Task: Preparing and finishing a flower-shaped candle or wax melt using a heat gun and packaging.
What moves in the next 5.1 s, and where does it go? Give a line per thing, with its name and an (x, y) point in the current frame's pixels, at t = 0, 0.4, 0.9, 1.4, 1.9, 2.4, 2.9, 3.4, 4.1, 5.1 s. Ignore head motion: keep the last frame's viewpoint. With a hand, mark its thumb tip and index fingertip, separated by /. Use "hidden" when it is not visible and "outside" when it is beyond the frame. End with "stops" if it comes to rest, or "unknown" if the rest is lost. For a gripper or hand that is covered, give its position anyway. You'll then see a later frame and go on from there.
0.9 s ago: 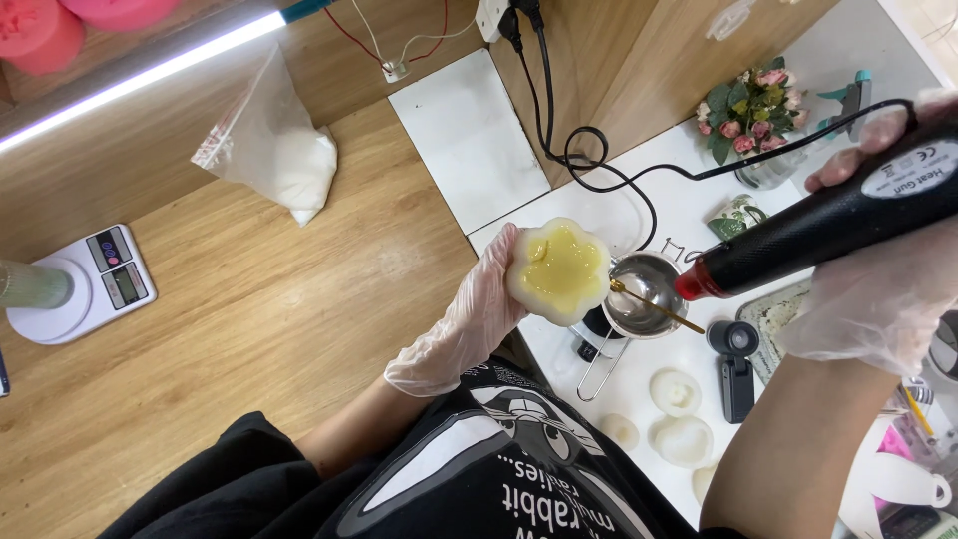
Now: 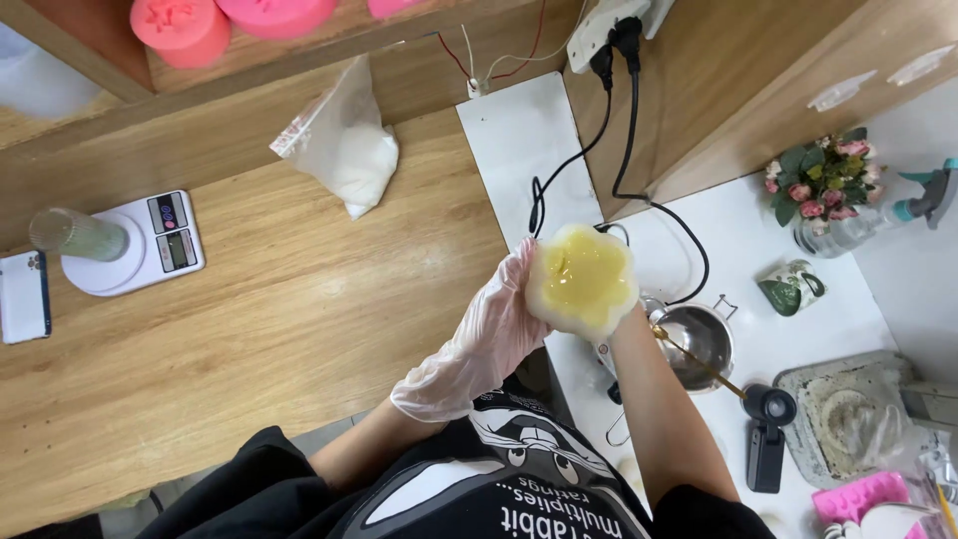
flower-shaped yellow and white candle: (582, 281) (608, 257) (708, 294) (841, 393) (832, 375) (829, 389) (824, 392) (830, 415) (857, 462) (535, 276)
left hand: (512, 248)/(550, 255) (534, 232)/(579, 228) (668, 241)/(712, 253) (808, 331)/(847, 350) (778, 310)/(816, 332) (774, 316)/(826, 352) (783, 321)/(837, 352) (794, 345)/(836, 370) (823, 380)/(877, 423) (493, 265)/(537, 255)
right hand: (614, 203)/(592, 215) (619, 210)/(601, 209) (767, 332)/(742, 310) (764, 436)/(788, 425) (770, 460)/(774, 454) (813, 514)/(823, 467) outside/(884, 504) (822, 495)/(921, 464) (805, 519)/(922, 468) (624, 314)/(626, 288)

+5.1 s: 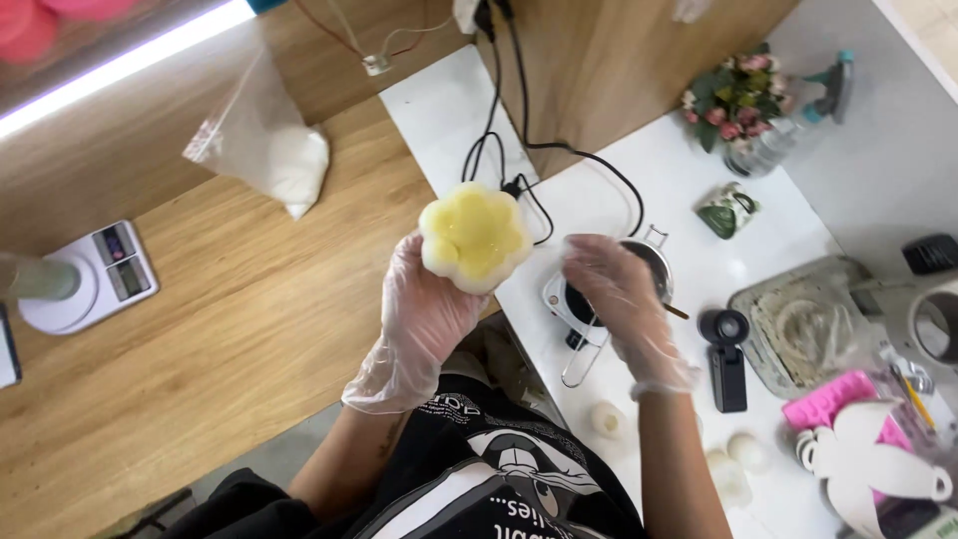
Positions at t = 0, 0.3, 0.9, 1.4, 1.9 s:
flower-shaped yellow and white candle: (474, 237) (388, 274) (393, 271) (428, 253) (434, 257)
black heat gun with red nozzle: (493, 241) (497, 246) (500, 237) (548, 207) (547, 218)
left hand: (432, 232)/(474, 216) (339, 287)/(367, 259) (344, 289)/(371, 260) (382, 265)/(414, 235) (384, 268)/(421, 237)
right hand: (573, 261)/(573, 237) (465, 263)/(513, 258) (512, 281)/(481, 256) (571, 247)/(532, 232) (540, 276)/(517, 228)

